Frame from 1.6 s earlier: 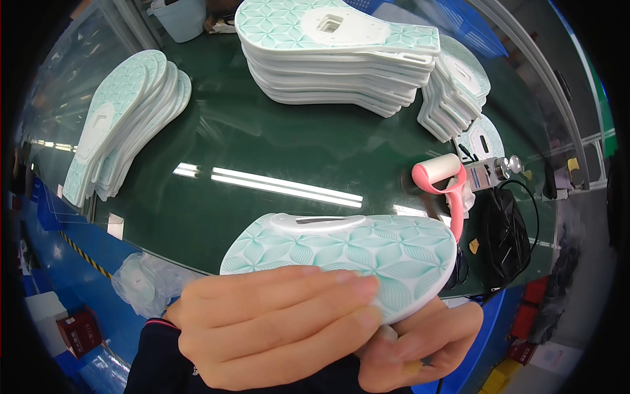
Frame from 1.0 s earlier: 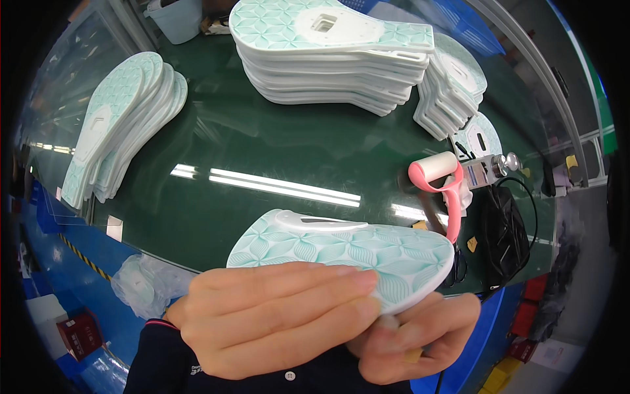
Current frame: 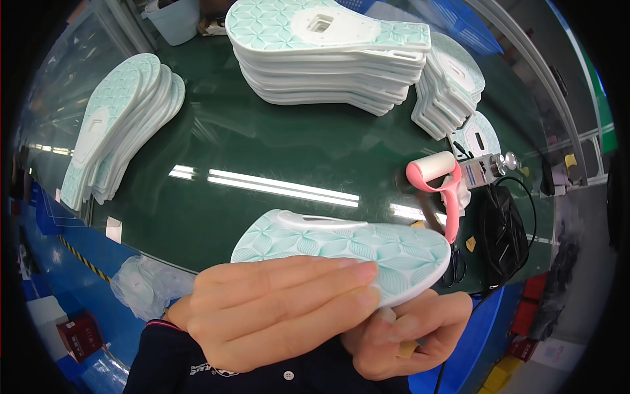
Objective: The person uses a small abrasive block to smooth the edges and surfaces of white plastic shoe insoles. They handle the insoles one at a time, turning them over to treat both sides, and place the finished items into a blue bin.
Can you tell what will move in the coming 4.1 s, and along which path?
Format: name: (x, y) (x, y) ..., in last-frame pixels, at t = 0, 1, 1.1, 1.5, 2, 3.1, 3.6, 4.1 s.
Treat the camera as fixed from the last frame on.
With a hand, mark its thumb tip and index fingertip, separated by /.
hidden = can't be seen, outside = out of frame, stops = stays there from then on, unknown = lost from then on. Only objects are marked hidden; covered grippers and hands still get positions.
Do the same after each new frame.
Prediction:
white plastic panel with teal pattern: (342, 251) (343, 255) (343, 258) (342, 274) (343, 271) (341, 260) stops
left hand: (333, 295)/(348, 288) (332, 294)/(345, 288) (330, 296)/(349, 293) (327, 329)/(330, 319) (343, 334)/(350, 321) (333, 307)/(347, 299) (333, 303)/(346, 300) (330, 301)/(346, 297)
right hand: (372, 327)/(418, 313) (376, 311)/(417, 310) (371, 324)/(423, 317) (404, 361)/(442, 351) (377, 330)/(413, 335) (356, 335)/(408, 323) (363, 328)/(410, 322) (383, 325)/(420, 317)

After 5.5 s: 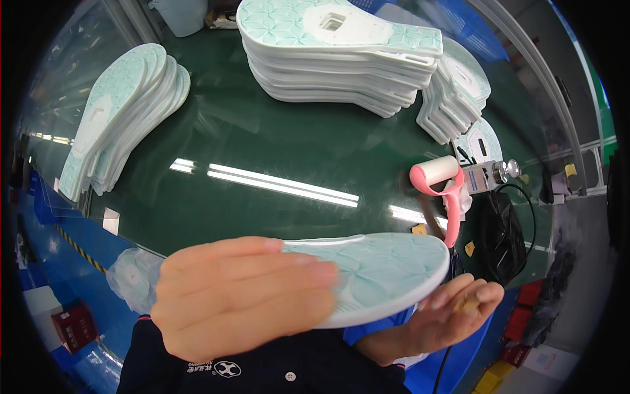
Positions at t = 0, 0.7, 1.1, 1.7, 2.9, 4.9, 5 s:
white plastic panel with teal pattern: (349, 276) (276, 276) (293, 253) (286, 257) (249, 290) (206, 153) (284, 210)
pink lint roller: hidden (447, 183) (413, 288) (460, 267) (428, 167) stops
small tan abrasive block: (467, 305) hidden hidden hidden hidden (460, 275) (460, 275)
left hand: (298, 303)/(296, 300) (245, 310)/(218, 288) (290, 282)/(272, 262) (261, 273)/(249, 257) (231, 324)/(221, 321) (275, 239)/(278, 197) (308, 266)/(315, 227)
right hand: (475, 291)/(477, 289) (456, 200)/(467, 191) (447, 303)/(467, 274) (480, 276)/(498, 244) (462, 216)/(479, 188) (301, 308)/(419, 249) (306, 269)/(368, 198)

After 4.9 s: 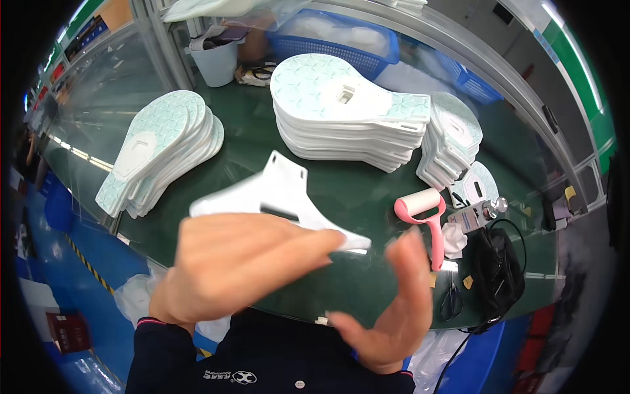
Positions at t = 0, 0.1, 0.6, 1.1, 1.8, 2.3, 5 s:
white plastic panel with teal pattern: (276, 200) (320, 239) (358, 272) (356, 277) (394, 232) (428, 238) outside
left hand: (314, 256)/(320, 229) (332, 277)/(339, 248) (327, 279)/(331, 275) (315, 316)/(323, 284) (346, 231)/(363, 208) (390, 233)/(391, 228) outside
right hand: (324, 310)/(400, 259) (328, 284)/(371, 233) (386, 302)/(468, 253) (379, 307)/(458, 265) (427, 246)/(482, 197) (457, 267)/(523, 232) (409, 224)/(405, 210)

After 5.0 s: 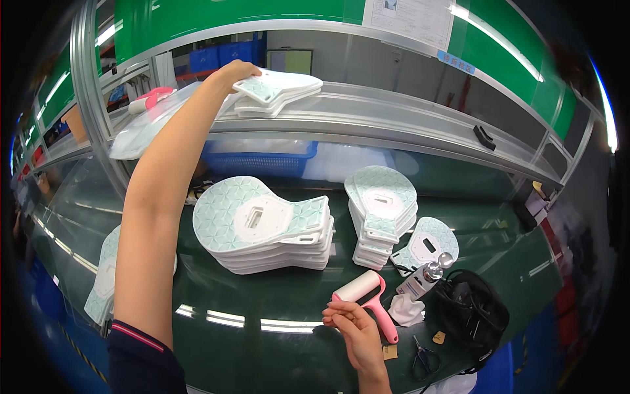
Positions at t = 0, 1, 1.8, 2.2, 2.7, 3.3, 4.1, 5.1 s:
white plastic panel with teal pattern: (106, 271) (106, 271) (106, 271) (106, 271) (106, 271) (106, 271) (112, 272) (262, 343)
right hand: (337, 316)/(332, 304) (322, 318)/(319, 307) (297, 326)/(293, 315) (296, 328)/(291, 316) (292, 331)/(288, 320) (285, 336)/(279, 325) (292, 337)/(290, 326) (252, 379)/(262, 337)

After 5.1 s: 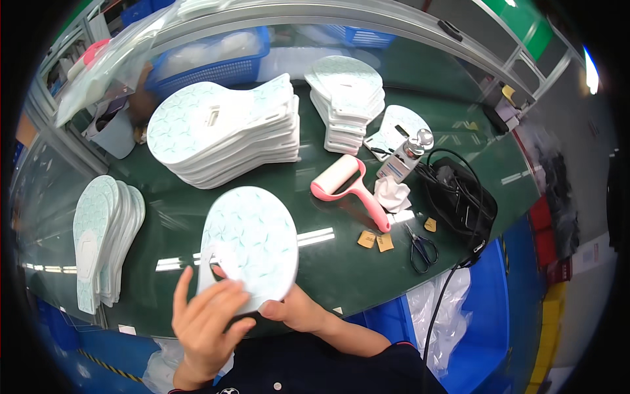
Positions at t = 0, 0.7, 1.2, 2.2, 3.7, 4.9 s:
white plastic panel with teal pattern: (248, 251) (227, 230) (240, 239) (207, 239) (245, 251) (234, 257)
left hand: (235, 310)/(232, 295) (185, 284)/(178, 234) (138, 288)/(207, 254) (131, 261)/(171, 206) (161, 306)/(202, 290) (181, 279)/(177, 251)
right hand: (249, 302)/(247, 246) (399, 222)/(339, 190) (427, 230)/(391, 195) (399, 234)/(361, 196) (386, 289)/(361, 239) (385, 246)/(396, 243)

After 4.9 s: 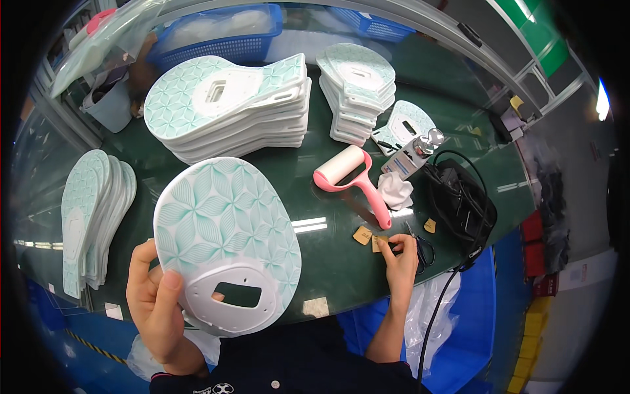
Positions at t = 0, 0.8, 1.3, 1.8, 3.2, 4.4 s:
white plastic panel with teal pattern: (228, 248) (262, 253) (261, 248) hidden (269, 244) (279, 205)
small tan abrasive block: (379, 243) (311, 326) (297, 334) (303, 338) (307, 326) hidden
left hand: (170, 271)/(166, 238) (228, 313)/(227, 275) (234, 326)/(232, 288) unknown
right hand: (383, 243)/(394, 240) (262, 316)/(295, 296) (250, 316)/(270, 309) (252, 315)/(274, 310) (263, 304)/(289, 300) (371, 247)/(371, 201)

